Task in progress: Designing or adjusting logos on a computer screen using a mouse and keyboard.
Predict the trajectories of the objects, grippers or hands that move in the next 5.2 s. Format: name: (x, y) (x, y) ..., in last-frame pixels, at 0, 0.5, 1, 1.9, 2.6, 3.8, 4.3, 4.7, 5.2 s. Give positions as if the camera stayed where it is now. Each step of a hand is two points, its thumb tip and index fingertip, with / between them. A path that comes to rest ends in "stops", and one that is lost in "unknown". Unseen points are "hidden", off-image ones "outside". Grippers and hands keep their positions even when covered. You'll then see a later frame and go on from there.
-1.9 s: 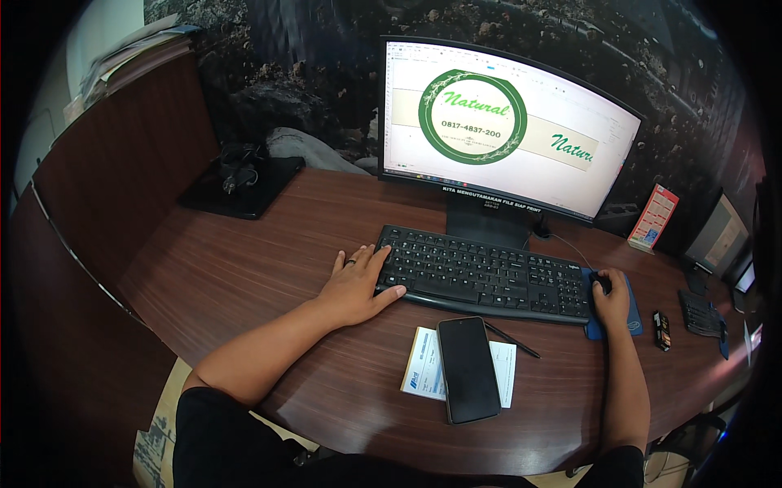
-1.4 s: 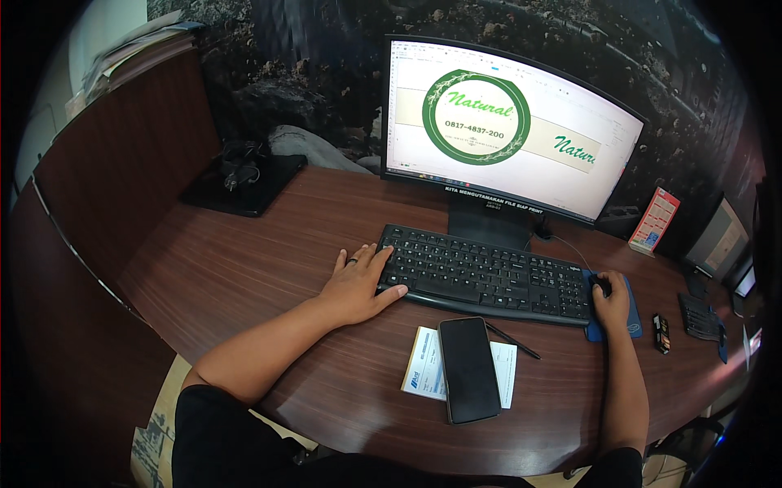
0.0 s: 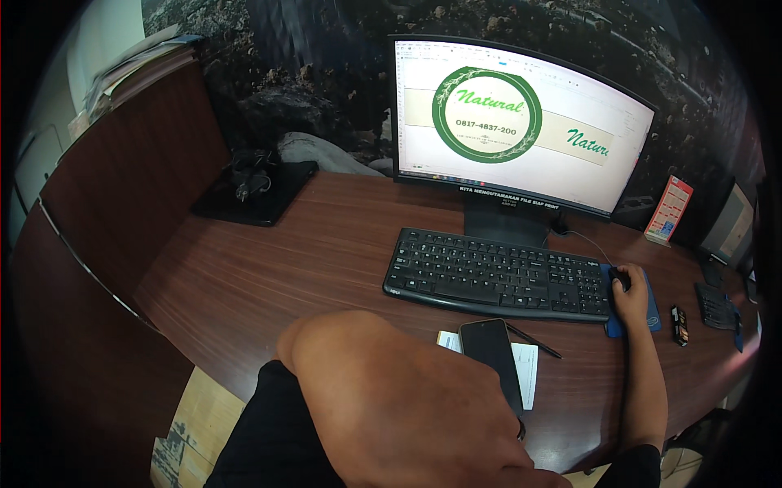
left hand: outside outside outside/(609, 482) outside/(606, 478) outside/(616, 480) outside/(624, 476) outside/(612, 479) outside/(605, 478) outside/(619, 476)

